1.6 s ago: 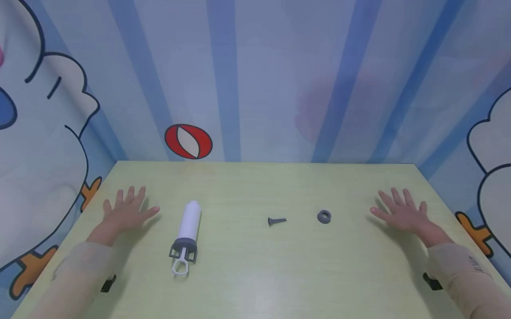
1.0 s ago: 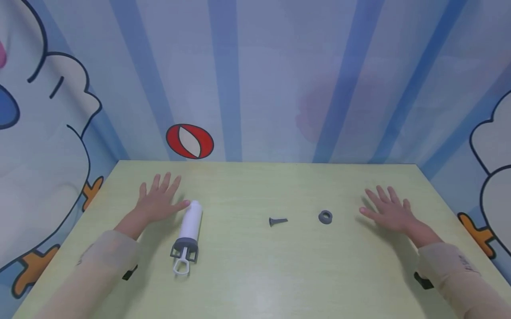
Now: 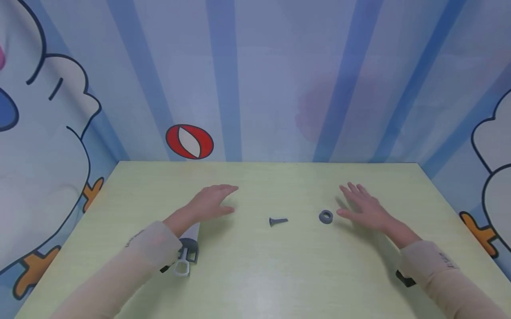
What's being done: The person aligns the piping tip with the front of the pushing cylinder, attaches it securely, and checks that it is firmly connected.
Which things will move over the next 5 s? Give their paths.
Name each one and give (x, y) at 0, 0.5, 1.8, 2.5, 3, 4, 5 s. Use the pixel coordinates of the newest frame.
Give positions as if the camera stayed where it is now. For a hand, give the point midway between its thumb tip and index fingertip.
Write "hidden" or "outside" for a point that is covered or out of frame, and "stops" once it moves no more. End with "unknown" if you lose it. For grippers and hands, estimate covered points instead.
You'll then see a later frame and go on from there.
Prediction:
gray coupler ring: (326, 216) (326, 216) (325, 216) (325, 215) (320, 212) (299, 210) (285, 215)
left hand: (237, 195) (251, 205) (269, 216) (269, 213) (266, 209) (269, 208) (274, 211)
right hand: (333, 194) (324, 197) (316, 208) (315, 211) (313, 206) (294, 205) (281, 210)

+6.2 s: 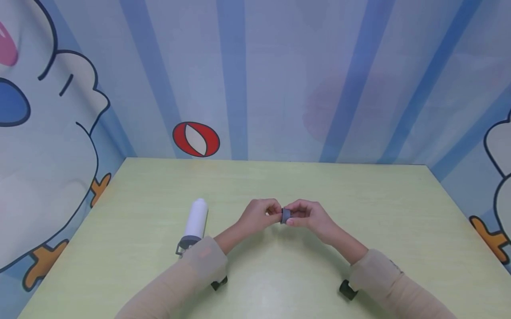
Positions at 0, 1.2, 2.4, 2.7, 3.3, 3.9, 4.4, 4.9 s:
white piping syringe with gray handle: (194, 230) (194, 230) (195, 231) (195, 231) (203, 227) (222, 229) (238, 233) (247, 235)
narrow gray piping tip: (293, 215) (296, 222) (300, 222) (301, 221) (302, 221) (299, 221) (296, 222) (294, 224)
gray coupler ring: (286, 215) (287, 222) (292, 222) (294, 222) (294, 221) (291, 221) (288, 223) (284, 225)
left hand: (280, 212) (254, 219) (206, 205) (204, 206) (219, 205) (239, 217) (254, 223) (263, 225)

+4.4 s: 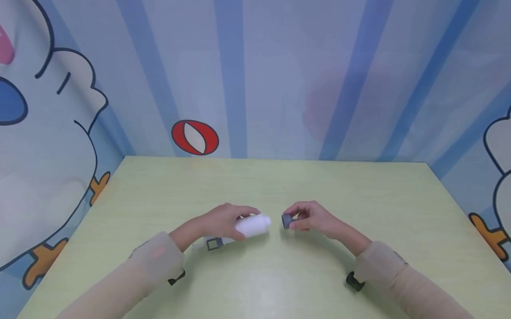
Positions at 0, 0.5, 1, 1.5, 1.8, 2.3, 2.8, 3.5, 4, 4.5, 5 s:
white piping syringe with gray handle: (237, 231) (246, 232) stops
left hand: (253, 221) (262, 223) stops

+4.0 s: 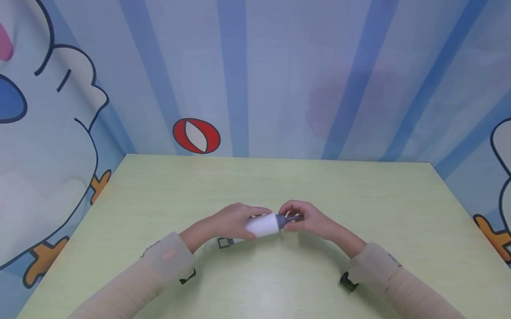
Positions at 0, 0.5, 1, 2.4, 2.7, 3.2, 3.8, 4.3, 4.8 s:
white piping syringe with gray handle: (248, 230) (249, 230) (249, 230) (253, 234) (255, 238) (268, 213) (282, 196) stops
narrow gray piping tip: (293, 219) hidden hidden (297, 229) (299, 232) (313, 212) (322, 196) stops
gray coupler ring: (281, 222) (283, 222) (284, 224) (287, 229) (289, 234) (303, 214) (313, 197) stops
left hand: (264, 221) (265, 221) (266, 222) (269, 227) (270, 230) (267, 209) (279, 193) (279, 189) (274, 186)
right hand: (278, 216) (280, 212) (280, 216) (283, 227) (285, 231) (297, 211) (306, 194) stops

